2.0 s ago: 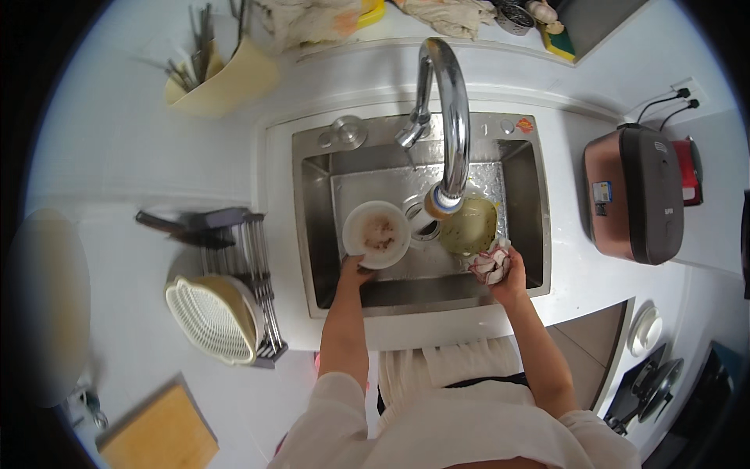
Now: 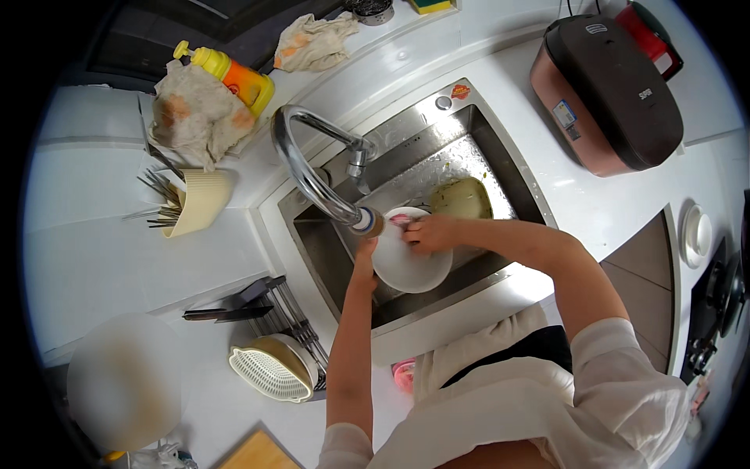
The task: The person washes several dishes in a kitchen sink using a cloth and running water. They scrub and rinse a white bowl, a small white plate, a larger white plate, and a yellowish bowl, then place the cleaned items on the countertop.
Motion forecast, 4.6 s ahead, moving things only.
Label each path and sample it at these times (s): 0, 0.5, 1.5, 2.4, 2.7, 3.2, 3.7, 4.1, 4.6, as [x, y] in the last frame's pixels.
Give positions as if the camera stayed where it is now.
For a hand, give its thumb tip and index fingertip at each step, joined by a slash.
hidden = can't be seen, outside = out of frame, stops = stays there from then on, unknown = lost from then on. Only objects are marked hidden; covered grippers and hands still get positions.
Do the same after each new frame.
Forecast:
large white bowl with blue flowers: [411, 252] [406, 244] [400, 239] [416, 259] [393, 237] [389, 232] [404, 250] [393, 241] [414, 241]
white and pink dishcloth: [402, 223] [394, 217] [414, 264] [384, 227] [413, 208] [414, 210] [415, 211] [416, 213] [393, 203]
left hand: [371, 233]/[381, 231] [369, 229]/[377, 225] [360, 238]/[367, 225] [385, 262]/[385, 232] [375, 258]/[357, 227] [385, 258]/[356, 238] [382, 250]/[378, 228] [372, 266]/[359, 238] [372, 248]/[366, 235]
right hand: [422, 251]/[412, 249] [406, 237]/[401, 235] [425, 281]/[417, 273] [388, 240]/[387, 222] [399, 217]/[410, 212] [410, 228]/[416, 220] [389, 232]/[379, 226] [406, 220]/[414, 214] [396, 204]/[407, 199]

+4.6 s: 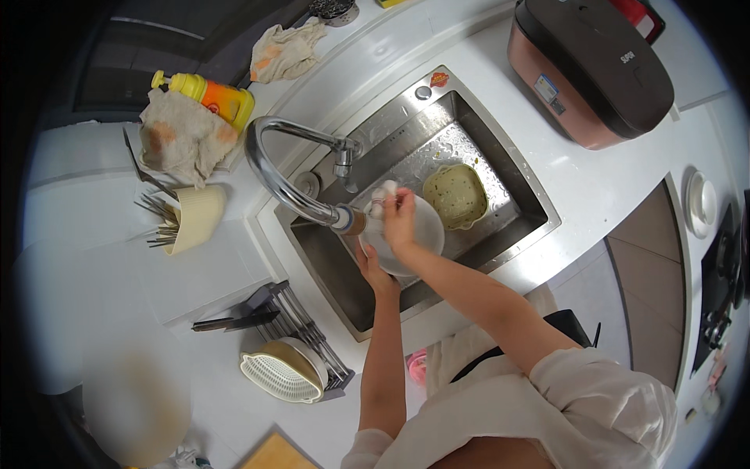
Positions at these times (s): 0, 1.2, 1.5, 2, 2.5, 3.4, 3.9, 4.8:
large white bowl with blue flowers: [404, 234] [404, 234] [403, 231] [394, 232] [383, 239] [398, 222] [406, 214] [394, 240]
white and pink dishcloth: [382, 198] [409, 244] [389, 226] [390, 266] [415, 213] hidden hidden hidden
left hand: [365, 245]/[361, 233] [368, 229]/[367, 222] [364, 242]/[366, 230] [354, 237]/[356, 222] [357, 240]/[340, 228] [413, 232]/[395, 210] [448, 230]/[437, 213] [410, 256]/[401, 240]
right hand: [385, 199]/[396, 193] [414, 244]/[404, 233] [391, 210]/[390, 202] [395, 274]/[387, 267] [399, 222]/[412, 212] [421, 204]/[420, 183] [436, 195]/[445, 177] [383, 219]/[384, 207]

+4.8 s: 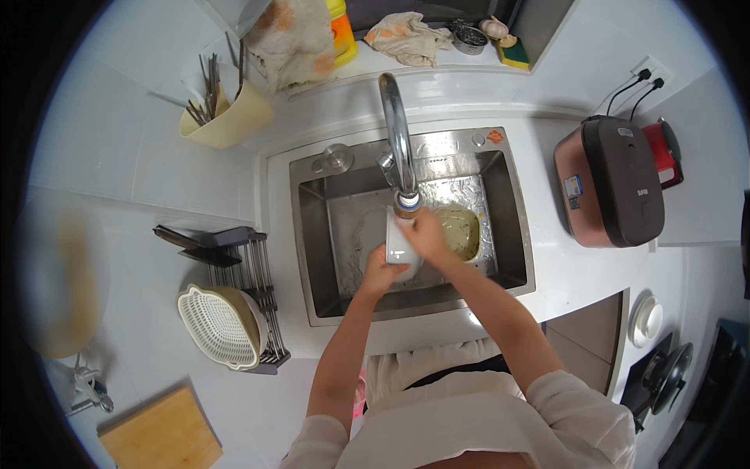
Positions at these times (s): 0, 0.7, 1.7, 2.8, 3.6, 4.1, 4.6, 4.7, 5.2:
large white bowl with blue flowers: [401, 244] [394, 238] [391, 241] [388, 246] [386, 245] [384, 249] [398, 251] [392, 252] [383, 251]
white and pink dishcloth: hidden [385, 246] [421, 210] hidden hidden [377, 221] hidden hidden hidden
left hand: [408, 264]/[407, 247] [404, 261]/[400, 247] [346, 231]/[366, 236] [337, 245]/[357, 243] [339, 227]/[357, 236] [343, 234]/[362, 239] [356, 237]/[370, 261] [356, 236]/[370, 259] [333, 249]/[351, 246]
right hand: [402, 221]/[406, 212] [382, 245]/[386, 232] [424, 197]/[410, 201] [411, 206]/[404, 202] [420, 206]/[407, 207] [385, 232]/[383, 220] [407, 211]/[403, 201] [404, 220]/[401, 208] [405, 211]/[398, 208]

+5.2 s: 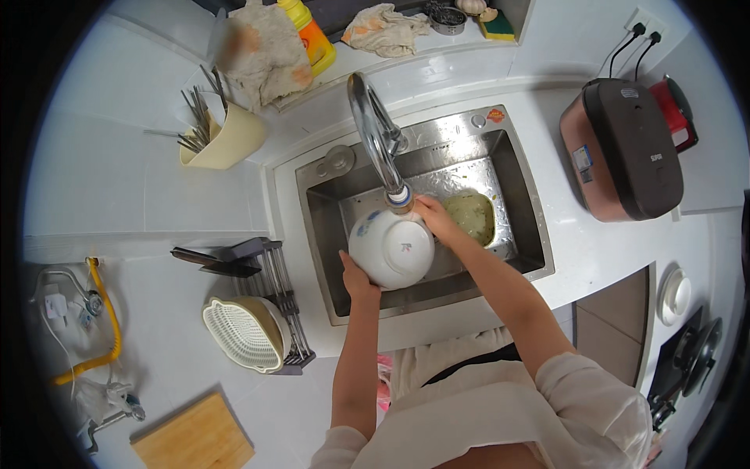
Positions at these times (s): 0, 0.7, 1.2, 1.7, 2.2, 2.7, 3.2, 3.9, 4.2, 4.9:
large white bowl with blue flowers: [391, 247] [386, 248] [381, 266] [402, 228] [395, 230] [425, 235] [391, 240] [455, 214] [466, 224] [519, 255]
white and pink dishcloth: hidden [400, 232] [426, 270] [444, 273] stops
left hand: [343, 251]/[361, 246] [352, 265]/[369, 256] [336, 260]/[352, 261] [430, 226]/[421, 235] [380, 251]/[361, 234] [383, 210]/[397, 214] [353, 220]/[366, 215] [421, 185]/[434, 180] [426, 195]/[448, 189] [387, 209]/[383, 202]
right hand: [408, 206]/[402, 203] [397, 250]/[399, 228] [430, 282]/[423, 261] [430, 211]/[418, 225] [435, 232]/[425, 218] [453, 235]/[461, 217] [431, 233]/[416, 226] [466, 238]/[480, 199] [481, 249]/[497, 216] [537, 271]/[548, 255]

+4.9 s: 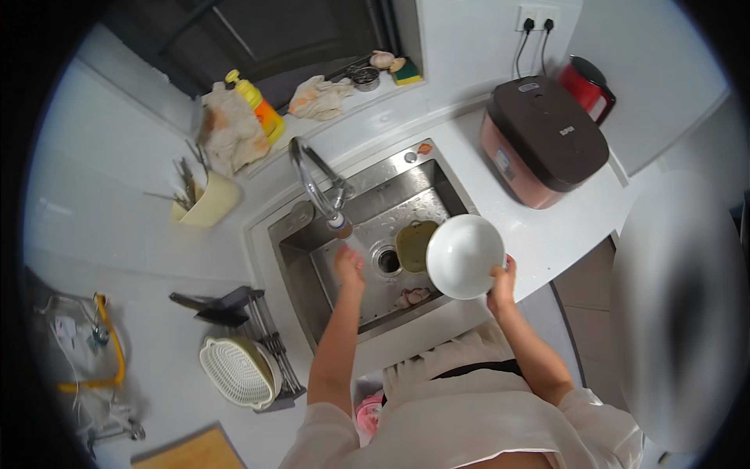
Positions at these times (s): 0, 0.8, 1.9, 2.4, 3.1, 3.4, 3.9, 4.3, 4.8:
large white bowl with blue flowers: [465, 257] [546, 263] [637, 245] [654, 249] stops
yellow-green plastic bowl: [415, 246] [415, 246] [415, 246] [415, 246] [415, 246] [415, 246] [415, 246] [413, 243] [389, 247]
white and pink dishcloth: [411, 298] [411, 298] [411, 298] [411, 298] [411, 298] [411, 298] [411, 298] [411, 298] [428, 291]
small white bowl with spoon: [653, 249] [653, 249] [681, 263] [660, 251] [653, 250] [659, 248] stops
left hand: [349, 248]/[346, 244] [503, 279]/[504, 260] [610, 245]/[608, 234] [638, 257]/[634, 246] [543, 274]/[546, 279] [403, 286]/[409, 288] [418, 272]/[422, 276] [412, 272]/[416, 271] [400, 277]/[414, 266]
right hand: [489, 268]/[499, 253] [566, 273]/[557, 269] [679, 281]/[676, 277] [663, 267]/[658, 265] [661, 260]/[658, 261] [637, 261]/[638, 249] [524, 278]/[532, 251] [441, 290]/[435, 286] [431, 285]/[430, 285]

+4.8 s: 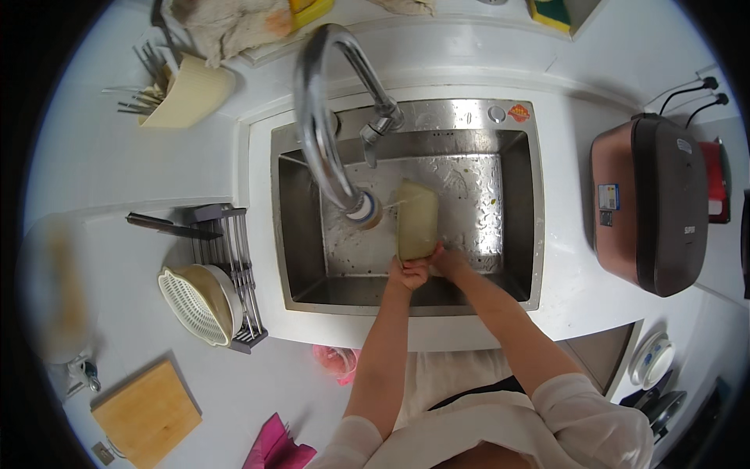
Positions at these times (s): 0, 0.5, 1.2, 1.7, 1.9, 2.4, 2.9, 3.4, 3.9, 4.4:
yellow-green plastic bowl: [416, 220] [406, 214] [386, 239] [401, 232] [403, 229] [397, 263] [400, 232] [384, 231] [401, 240] [413, 241]
white and pink dishcloth: [435, 266] [471, 254] [417, 207] [366, 243] [378, 246] [388, 211] [403, 225] [402, 233] [397, 210] [368, 247]
left hand: [412, 246]/[433, 241] [393, 244]/[398, 232] [382, 252]/[373, 225] [376, 262]/[378, 224] [372, 256]/[376, 219] [373, 253]/[381, 226] [373, 237]/[367, 210] [360, 244]/[346, 206] [378, 262]/[362, 217] [373, 270]/[379, 223]
right hand: [442, 263]/[440, 259] [471, 262]/[473, 249] [415, 207]/[432, 205] [367, 246]/[367, 241] [381, 256]/[381, 252] [398, 231]/[393, 226] [403, 228]/[404, 215] [406, 249]/[402, 238] [406, 208]/[409, 203] [370, 252]/[368, 240]

